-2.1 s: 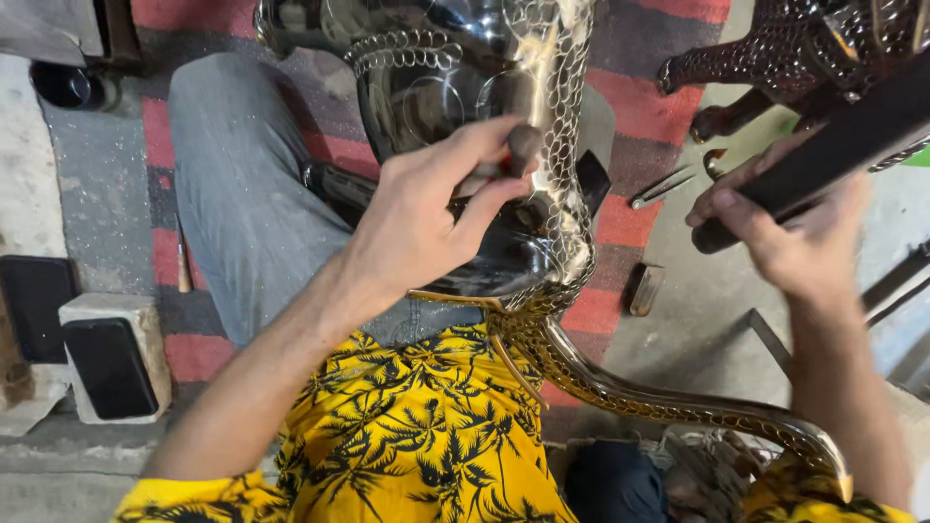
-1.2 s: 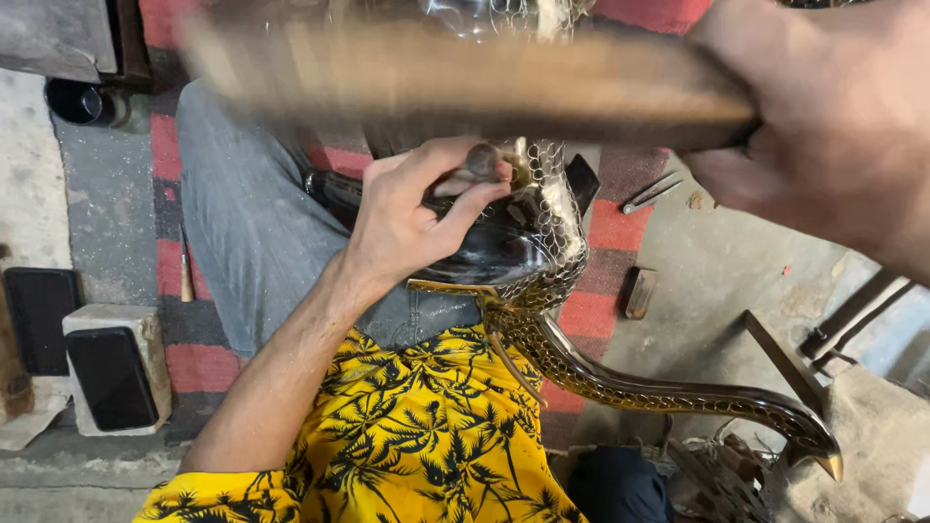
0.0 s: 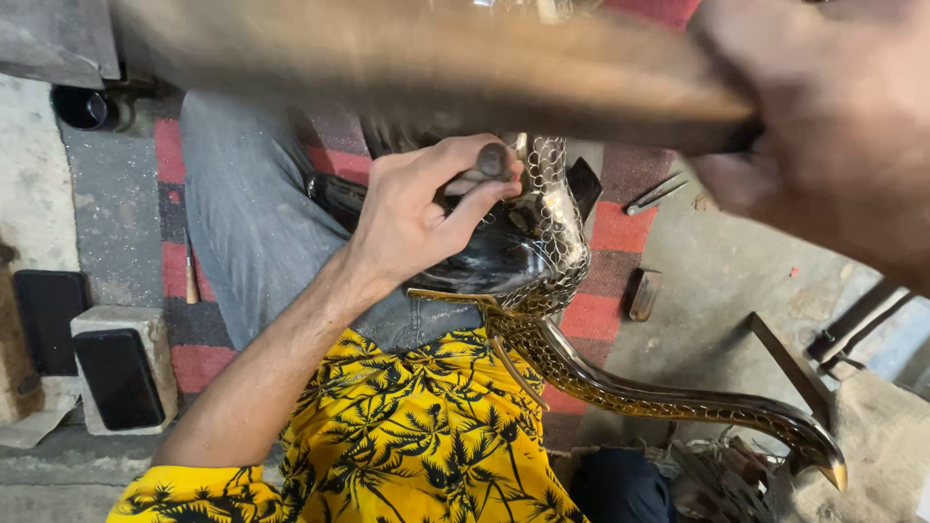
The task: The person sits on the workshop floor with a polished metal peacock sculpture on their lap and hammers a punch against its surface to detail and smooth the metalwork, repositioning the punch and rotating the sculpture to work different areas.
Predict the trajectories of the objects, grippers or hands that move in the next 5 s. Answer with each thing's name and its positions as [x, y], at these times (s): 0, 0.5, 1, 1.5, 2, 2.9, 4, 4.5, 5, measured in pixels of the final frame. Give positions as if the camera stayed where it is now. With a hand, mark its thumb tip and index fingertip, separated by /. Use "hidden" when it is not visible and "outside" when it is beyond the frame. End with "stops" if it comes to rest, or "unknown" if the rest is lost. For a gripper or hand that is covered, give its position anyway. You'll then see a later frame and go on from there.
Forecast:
steel punch with red band: [490, 163] [544, 164] [566, 192] [576, 238] [613, 195] [595, 236] [597, 188] [564, 165] [539, 152]
wooden striking stick: [450, 73] [840, 88] [623, 153] [755, 302] [752, 240] [762, 285] [764, 205] [636, 134] [587, 108]
left hand: [505, 192]/[506, 158] [527, 195]/[546, 141] [534, 204]/[575, 174] [530, 224]/[588, 227] [561, 210]/[630, 195] [548, 215]/[612, 238] [520, 175]/[619, 169] [536, 179]/[583, 136] [523, 173]/[544, 127]
right hand: [689, 147]/[694, 74] [728, 128]/[752, 149] [678, 186]/[717, 165] [652, 213]/[693, 220] [632, 222]/[654, 232] [620, 219]/[670, 224] [654, 206]/[686, 212] [690, 174]/[715, 179] [701, 138]/[724, 116]

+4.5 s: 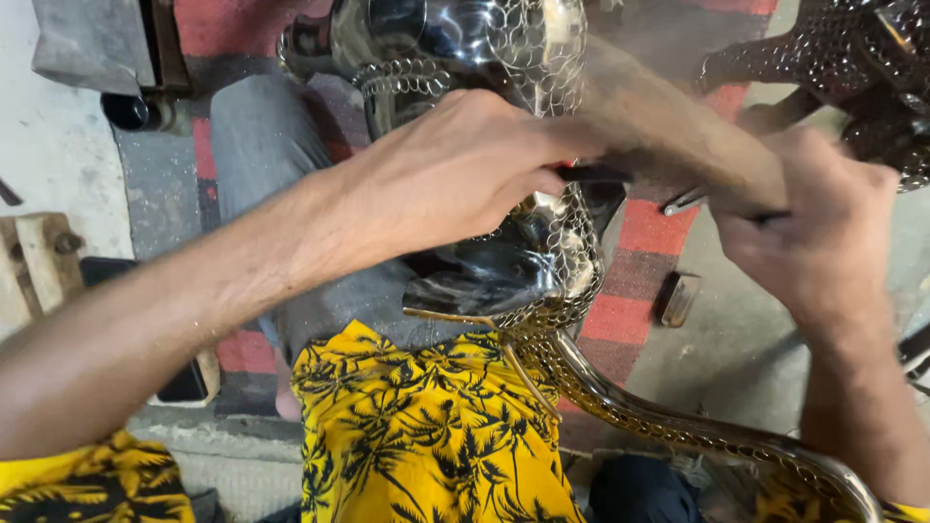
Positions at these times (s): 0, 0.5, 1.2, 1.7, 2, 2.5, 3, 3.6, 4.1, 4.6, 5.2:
steel punch with red band: [584, 173] [557, 159] [491, 177] [471, 333] [493, 73] [608, 166] [612, 203] [603, 102] [597, 111] [611, 194] [615, 207]
wooden striking stick: [676, 131] [619, 105] [544, 112] [721, 69] [756, 86] [771, 219] [697, 273] [769, 217] [669, 110] [752, 257] [742, 294]
left hand: [554, 186]/[606, 143] [540, 181]/[563, 133] [499, 191]/[494, 159] [477, 293]/[473, 275] [535, 100]/outside [554, 164]/[634, 152] [560, 178]/[626, 200] [567, 142]/[616, 76] [563, 143]/[608, 78] [543, 178]/[631, 178] [551, 180]/[610, 193]
right hand: [736, 178]/[764, 184] [749, 140]/[776, 116] [718, 144]/[739, 84] [635, 155]/[623, 146] [629, 159]/[638, 138] [652, 230]/[680, 226] [630, 242]/[657, 251] [689, 215]/[733, 205] [705, 190]/[728, 191] [630, 237]/[637, 247] [622, 249]/[645, 259]

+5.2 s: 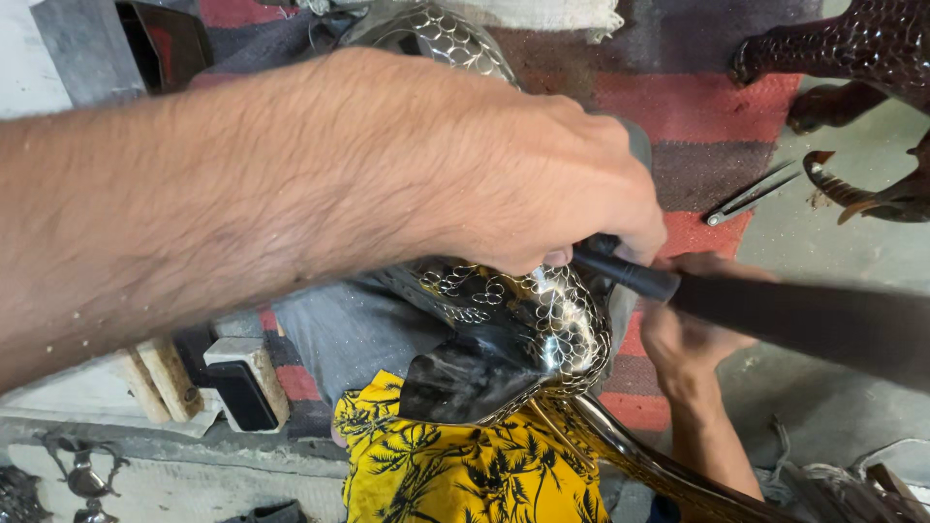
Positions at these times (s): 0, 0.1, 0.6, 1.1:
steel punch with red band: [619, 270] [616, 267] [624, 188] [496, 164]
wooden striking stick: [806, 320] [809, 305] [808, 191] [814, 66]
left hand: [546, 246]/[614, 252] [546, 244]/[613, 252] [540, 222]/[623, 161] [502, 203]/[476, 151]
right hand: [661, 268]/[687, 280] [668, 261]/[687, 278] [660, 252]/[676, 249] [755, 182]/[770, 171]

